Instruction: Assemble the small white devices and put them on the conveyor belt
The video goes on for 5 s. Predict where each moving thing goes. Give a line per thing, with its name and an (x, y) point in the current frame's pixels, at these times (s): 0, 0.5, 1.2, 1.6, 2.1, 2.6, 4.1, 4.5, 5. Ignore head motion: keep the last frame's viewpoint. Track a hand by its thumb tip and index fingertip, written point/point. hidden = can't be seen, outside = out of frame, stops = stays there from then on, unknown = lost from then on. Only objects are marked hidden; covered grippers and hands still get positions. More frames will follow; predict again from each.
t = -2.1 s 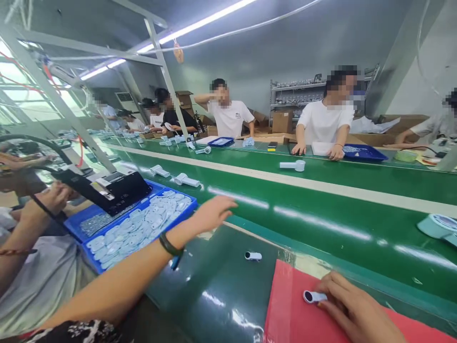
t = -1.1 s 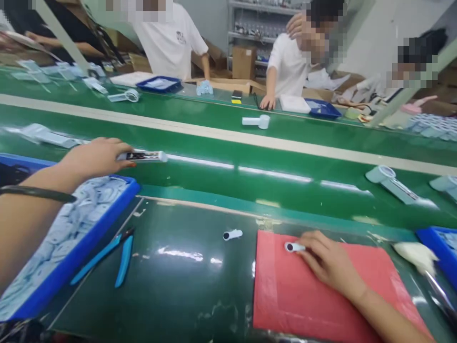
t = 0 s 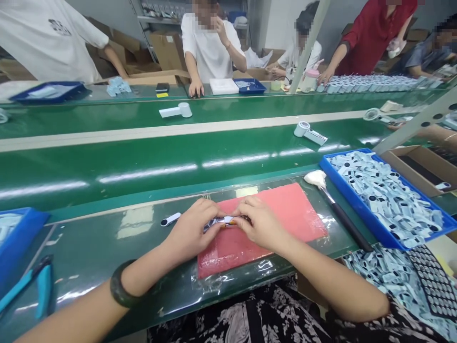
pale blue handheld fan body: (218, 223) (230, 235) (228, 235) (228, 233) (219, 233) (262, 137) (281, 143) stops
small white cover with black dot: (226, 220) (233, 232) (230, 232) (231, 231) hidden hidden hidden hidden hidden
small white cover with black dot: (170, 219) (170, 219) (170, 219) (170, 219) (170, 219) (170, 219) (197, 210) (207, 204) (224, 199)
left hand: (222, 221)/(224, 219) (226, 240)/(229, 231) (226, 238)/(228, 227) (225, 239)/(230, 228) (219, 225)/(227, 211) (157, 228)/(158, 210) (196, 208)/(192, 203) (138, 200)/(138, 183) outside
right hand: (234, 219)/(233, 218) (233, 240)/(226, 225) (232, 238)/(226, 222) (232, 241)/(226, 226) (231, 244)/(224, 223) (261, 146)/(268, 148) (205, 208)/(195, 201) (207, 205)/(203, 202) unknown

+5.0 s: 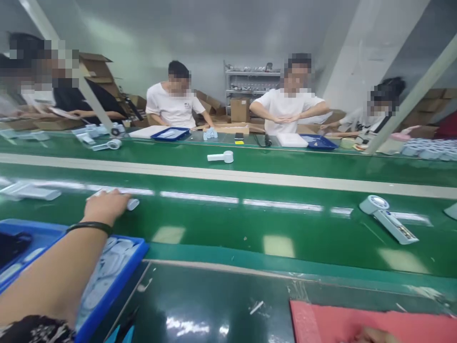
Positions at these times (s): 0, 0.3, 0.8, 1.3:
pale blue handheld fan body: (123, 200) (174, 233) outside outside
small white cover with black dot: (358, 308) (378, 311) (414, 315) outside

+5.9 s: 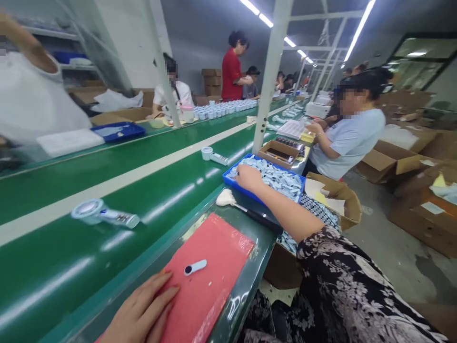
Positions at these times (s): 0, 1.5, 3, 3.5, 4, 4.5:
small white cover with black dot: hidden outside outside (202, 261) (157, 339) outside
left hand: (163, 315)/(176, 291) outside unknown
right hand: (237, 176)/(239, 172) outside (126, 334)/(129, 332) (208, 267)/(207, 262) (166, 334)/(169, 330) outside/(159, 326)

